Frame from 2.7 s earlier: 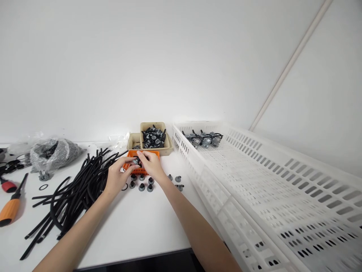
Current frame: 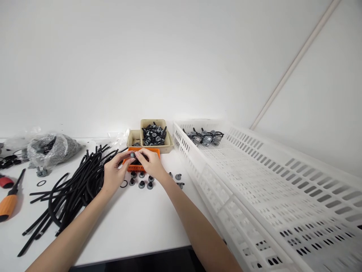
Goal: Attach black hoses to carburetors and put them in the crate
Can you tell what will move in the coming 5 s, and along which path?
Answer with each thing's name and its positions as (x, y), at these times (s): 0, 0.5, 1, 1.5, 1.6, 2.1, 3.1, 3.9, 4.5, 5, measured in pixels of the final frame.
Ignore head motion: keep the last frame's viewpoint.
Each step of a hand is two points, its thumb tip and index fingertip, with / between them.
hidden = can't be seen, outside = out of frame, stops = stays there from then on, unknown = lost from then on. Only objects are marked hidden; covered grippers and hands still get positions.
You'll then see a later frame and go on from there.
metal cap with black rubber boot: (134, 156) (137, 156) (137, 157) (146, 175) (148, 179) (159, 199) stops
left hand: (132, 159)/(132, 153) (134, 159)/(132, 154) (137, 161)/(138, 157) (135, 157)/(133, 155) (142, 164)/(141, 162) (152, 180)/(152, 178) (144, 184)/(145, 182) (151, 183)/(150, 181) (151, 184)/(152, 183) (152, 186)/(152, 183)
right hand: (136, 152)/(136, 159) (135, 154)/(138, 157) (136, 154)/(133, 151) (164, 140)/(154, 141) (168, 138)/(159, 140) (158, 141)/(152, 147) (156, 183)/(154, 182) (153, 185)/(155, 181) (155, 188)/(159, 185) (158, 193)/(156, 188)

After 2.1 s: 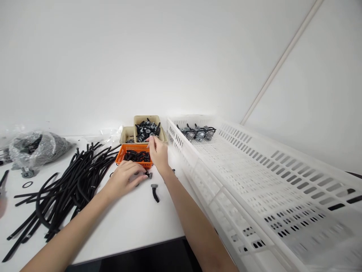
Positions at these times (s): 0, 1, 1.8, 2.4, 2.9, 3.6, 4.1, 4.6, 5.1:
metal cap with black rubber boot: (155, 192) (155, 192) (155, 192) (155, 192) (151, 195) (146, 170) (151, 168) (153, 172) (155, 172)
left hand: (145, 175)/(145, 174) (138, 180)/(138, 177) (145, 178)/(144, 176) (145, 179)/(146, 178) (146, 181)/(146, 178) (140, 170)/(145, 167) (139, 171)/(144, 165) (141, 173)/(145, 173) (140, 172)/(144, 173)
right hand: (151, 137)/(145, 142) (151, 178)/(148, 177) (147, 180)/(148, 176) (149, 183)/(153, 179) (151, 188)/(150, 183) (147, 173)/(144, 169) (155, 171)/(152, 168) (157, 172)/(152, 171) (165, 168)/(160, 163)

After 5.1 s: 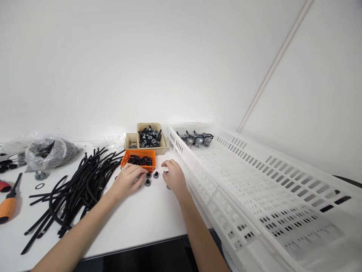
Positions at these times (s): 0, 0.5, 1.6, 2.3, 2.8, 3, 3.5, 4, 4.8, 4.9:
small metal cap: hidden (171, 165) (129, 155) (132, 155) stops
left hand: (144, 174)/(147, 175) (143, 174)/(147, 174) (132, 157)/(128, 156) (133, 158)/(128, 157) (133, 158)/(129, 157) (133, 158)/(129, 157) (133, 158)/(129, 157) (134, 158)/(130, 157) stops
right hand: (166, 172)/(161, 167) (167, 164)/(166, 162) (145, 155)/(149, 165) (142, 157)/(148, 168) (141, 157)/(149, 168) (142, 156)/(149, 166) (142, 158)/(149, 168) (147, 149)/(150, 150) (143, 153)/(147, 150) (143, 154)/(147, 151)

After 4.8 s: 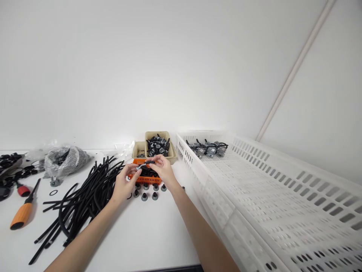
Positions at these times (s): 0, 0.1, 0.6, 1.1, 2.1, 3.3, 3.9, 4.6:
small metal cap: (139, 168) (138, 168) (138, 168) (138, 169) (139, 169) (140, 164) (149, 155) (150, 154)
short black rubber boot: (149, 162) (149, 164) (149, 163) (145, 166) (145, 166) (145, 165) (153, 155) (154, 154)
left hand: (140, 171)/(138, 168) (140, 171)/(138, 168) (140, 171)/(137, 167) (140, 171)/(137, 167) (140, 172)/(140, 168) (141, 165)/(140, 162) (126, 153)/(130, 154) (79, 154)/(91, 150)
right hand: (150, 165)/(154, 161) (149, 166)/(153, 162) (149, 165)/(155, 163) (146, 166)/(151, 164) (144, 167)/(148, 165) (141, 163)/(145, 161) (149, 155)/(154, 152) (150, 155)/(155, 152)

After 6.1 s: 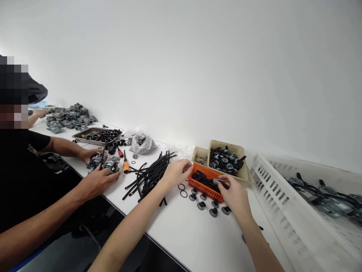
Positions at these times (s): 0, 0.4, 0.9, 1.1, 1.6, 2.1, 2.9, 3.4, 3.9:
small metal cap: (216, 181) (217, 184) (216, 184) (216, 184) (215, 184) (215, 184) (215, 186) (215, 188) (214, 190)
short black rubber boot: (224, 184) (224, 185) (223, 185) (223, 184) (222, 185) (222, 186) (221, 188) (220, 189) (218, 191)
gray metal carburetor: (111, 165) (111, 165) (111, 165) (111, 170) (111, 166) (111, 167) (132, 187) (189, 234) (188, 223)
gray metal carburetor: (95, 161) (95, 161) (95, 161) (100, 163) (101, 159) (103, 160) (134, 167) (183, 203) (181, 199)
left hand: (192, 169)/(194, 171) (159, 179)/(159, 177) (113, 174)/(105, 164) (115, 173)/(104, 161) (112, 172)/(106, 161) (110, 173)/(106, 165) (129, 193)/(128, 180) (174, 232)/(179, 218) (175, 223)/(178, 209)
right hand: (219, 182)/(218, 179) (220, 184)/(218, 183) (220, 183)/(217, 182) (219, 183)/(216, 182) (218, 183)/(216, 182) (219, 184)/(216, 182) (219, 187)/(215, 185) (219, 190)/(215, 187) (218, 191)/(213, 189)

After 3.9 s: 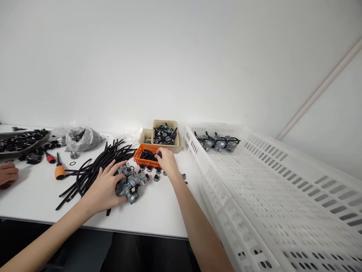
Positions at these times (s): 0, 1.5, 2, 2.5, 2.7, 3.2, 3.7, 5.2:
gray metal carburetor: (132, 188) (132, 206) (131, 202) (135, 197) (134, 195) (136, 200) (140, 204) (154, 139)
black rubber hose: hidden hidden hidden hidden hidden (127, 116) (157, 137) (189, 119)
left hand: (124, 194)/(126, 182) (114, 198)/(130, 189) (112, 194)/(131, 186) (133, 201)/(142, 189) (138, 203)/(144, 180) (143, 215)/(141, 177) (143, 223)/(142, 179) (151, 133)/(156, 127)
right hand: (159, 155)/(156, 155) (161, 151)/(158, 150) (137, 148)/(134, 147) (108, 148)/(106, 150) (108, 143)/(107, 144) (125, 102)/(132, 104) (172, 110)/(173, 115) (158, 114)/(154, 124)

